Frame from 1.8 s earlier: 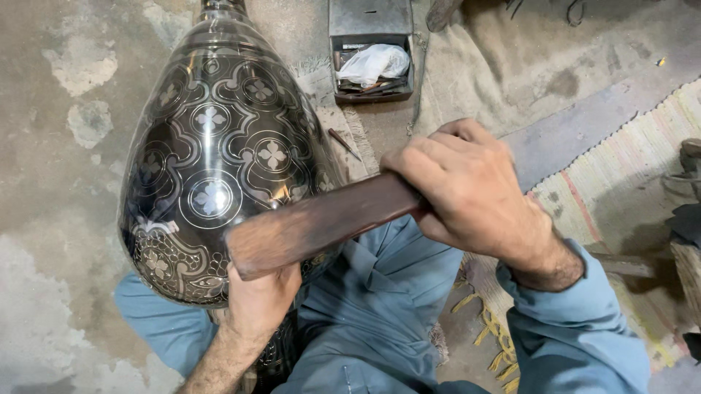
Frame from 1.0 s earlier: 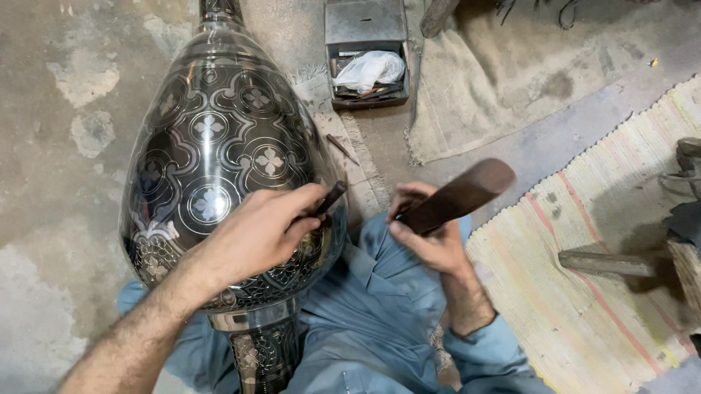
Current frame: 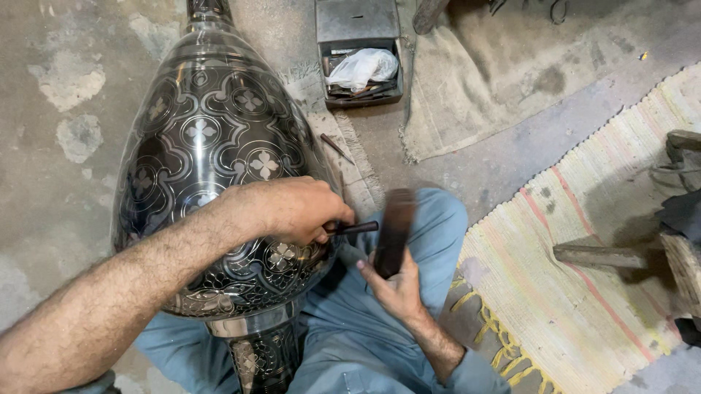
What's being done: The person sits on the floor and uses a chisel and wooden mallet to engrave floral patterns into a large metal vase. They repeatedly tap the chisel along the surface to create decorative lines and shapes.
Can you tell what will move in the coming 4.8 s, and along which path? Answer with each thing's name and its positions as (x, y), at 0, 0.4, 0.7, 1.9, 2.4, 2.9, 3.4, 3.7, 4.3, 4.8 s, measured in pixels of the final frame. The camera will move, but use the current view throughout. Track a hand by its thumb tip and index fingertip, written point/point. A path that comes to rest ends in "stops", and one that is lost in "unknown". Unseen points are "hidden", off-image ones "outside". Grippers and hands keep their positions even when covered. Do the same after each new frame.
dark wooden mallet stick: (394, 233) (398, 259) (407, 269) (400, 231) (421, 187) (370, 169) (370, 162) (401, 141) (409, 177) (399, 219)
small dark engraving chisel: (353, 229) (349, 249) (347, 255) (351, 230) (337, 200) (314, 196) (298, 206) (322, 200) (340, 203) (347, 218)
left hand: (322, 244)/(344, 229) (315, 257)/(347, 244) (313, 263)/(350, 247) (320, 243)/(346, 228) (316, 224)/(335, 196) (309, 221)/(309, 192) (301, 229)/(297, 204) (306, 228)/(311, 200) (320, 225)/(338, 197) (317, 236)/(345, 217)
right hand: (353, 248)/(370, 239) (349, 262)/(364, 259) (345, 261)/(362, 257) (357, 246)/(373, 237) (376, 224)/(390, 206) (394, 194)/(403, 167) (403, 193)/(404, 157) (390, 199)/(401, 165) (364, 206)/(386, 195) (366, 226)/(384, 218)

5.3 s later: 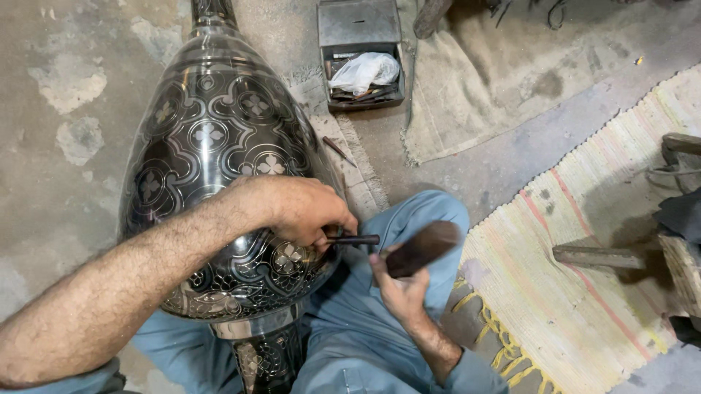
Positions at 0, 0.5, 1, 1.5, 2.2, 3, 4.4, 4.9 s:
dark wooden mallet stick: (417, 252) (372, 232) (395, 234) (427, 207) (389, 116) (373, 157) (371, 228) (394, 221)
small dark engraving chisel: (353, 240) (353, 229) (353, 229) (343, 206) (305, 200) (324, 195) (348, 206) (351, 218)
left hand: (319, 252)/(352, 238) (321, 242)/(348, 231) (321, 245)/(350, 232) (319, 226)/(344, 199) (303, 223)/(303, 194) (311, 222)/(322, 191) (324, 227)/(346, 209) (321, 236)/(346, 219)
right hand: (359, 238)/(376, 229) (341, 249)/(357, 222) (356, 232)/(373, 226) (370, 216)/(386, 199) (380, 178)/(394, 151) (379, 192)/(390, 165) (347, 253)/(364, 232) (362, 230)/(379, 217)

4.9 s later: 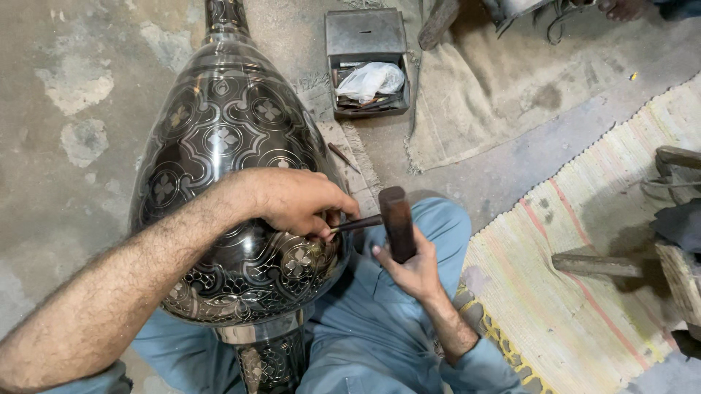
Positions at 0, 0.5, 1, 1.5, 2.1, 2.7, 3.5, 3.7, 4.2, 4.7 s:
dark wooden mallet stick: (399, 227) (417, 215) (403, 168) (361, 160) (365, 163) (365, 199) (397, 171) (416, 187) (400, 229) (429, 208)
small dark engraving chisel: (357, 223) (352, 213) (334, 194) (297, 206) (288, 212) (319, 204) (336, 208) (349, 215) (356, 235) (348, 210)
left hand: (327, 240)/(352, 224) (326, 232)/(353, 210) (319, 220)/(331, 189) (299, 230)/(293, 204) (296, 235)/(287, 215) (314, 229)/(318, 190) (322, 235)/(336, 202) (329, 238)/(346, 209) (328, 250)/(350, 242) (325, 231)/(347, 207)
right hand: (367, 235)/(384, 223) (377, 224)/(391, 209) (388, 208)/(401, 190) (393, 174)/(387, 144) (395, 176)/(381, 141) (372, 228)/(377, 200) (388, 202)/(392, 179) (388, 211)/(399, 193) (374, 243)/(386, 233) (385, 218)/(393, 207)

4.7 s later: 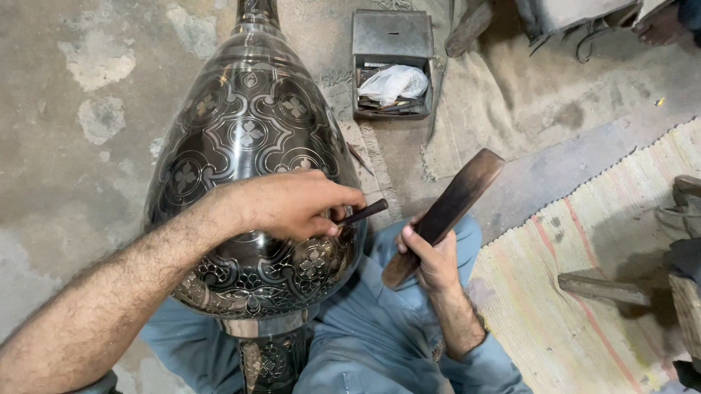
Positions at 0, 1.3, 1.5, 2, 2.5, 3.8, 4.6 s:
dark wooden mallet stick: (442, 218) (360, 146) (344, 171) (349, 130) (394, 141) (381, 203) (426, 143)
small dark engraving chisel: (363, 213) (299, 217) (294, 221) (302, 216) (326, 207) (351, 212) (320, 208)
left hand: (338, 233)/(361, 210) (306, 237)/(292, 209) (304, 239)/(289, 220) (305, 236)/(295, 209) (319, 233)/(325, 199) (329, 239)/(353, 202) (315, 232)/(322, 197)
right hand: (397, 224)/(406, 213) (396, 173)/(396, 146) (398, 180)/(384, 150) (380, 178)/(381, 144) (401, 194)/(398, 162) (379, 227)/(389, 206) (400, 194)/(410, 170)

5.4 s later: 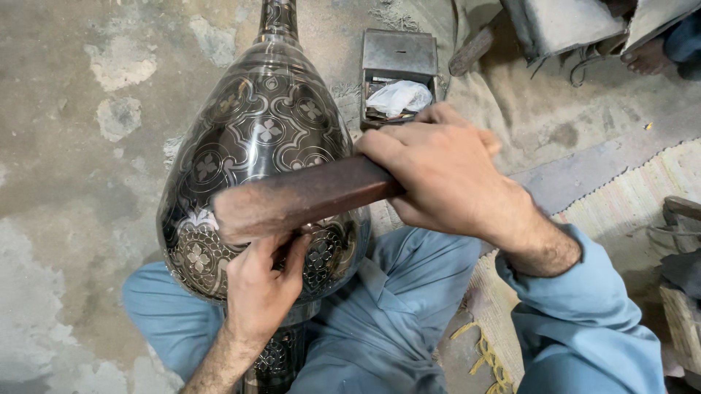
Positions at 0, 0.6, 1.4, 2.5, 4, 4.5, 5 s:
dark wooden mallet stick: (340, 186) (345, 179) (404, 201) (429, 193) (358, 142) (406, 186) (452, 239)
small dark engraving chisel: (312, 216) (300, 223) (349, 218) (345, 205) (315, 207) (339, 212) (361, 238)
left hand: (302, 243)/(287, 223) (310, 233)/(301, 208) (331, 237)/(348, 215) (331, 230)/(346, 196) (310, 233)/(304, 201) (327, 238)/(338, 206) (332, 248)/(356, 236)
right hand: (387, 179)/(371, 157) (385, 185)/(370, 150) (398, 215)/(408, 201) (392, 215)/(400, 201) (392, 180)/(379, 149) (406, 210)/(416, 197) (397, 237)/(405, 234)

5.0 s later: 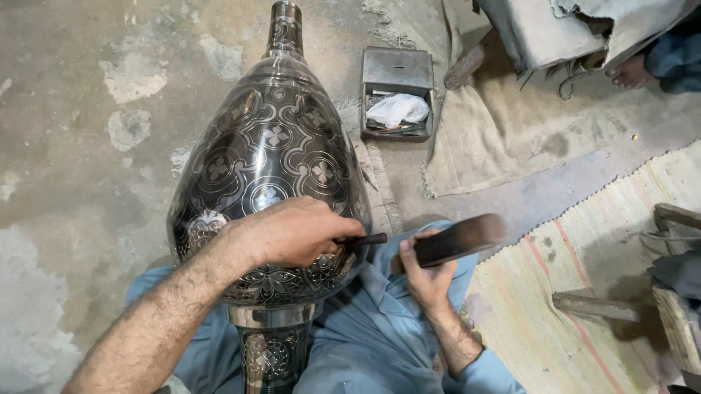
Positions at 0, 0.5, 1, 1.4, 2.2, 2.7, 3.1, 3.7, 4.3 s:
dark wooden mallet stick: (450, 243) (380, 207) (409, 168) (372, 177) (316, 206) (342, 198) (408, 193) (405, 216) (382, 186)
small dark engraving chisel: (363, 241) (334, 210) (329, 215) (304, 219) hidden hidden (328, 223) (345, 223) (326, 219)
left hand: (334, 250)/(358, 238) (325, 235)/(336, 206) (317, 238)/(327, 207) (309, 236)/(304, 206) (300, 255)/(285, 246) (309, 248)/(300, 237) (323, 245)/(331, 217) (327, 242)/(345, 218) (316, 241)/(328, 212)
right hand: (397, 242)/(405, 239) (391, 232)/(399, 210) (403, 197)/(413, 185) (398, 183)/(388, 156) (348, 182)/(335, 170) (384, 196)/(362, 162) (398, 213)/(403, 196) (392, 242)/(406, 228) (394, 202)/(399, 177)

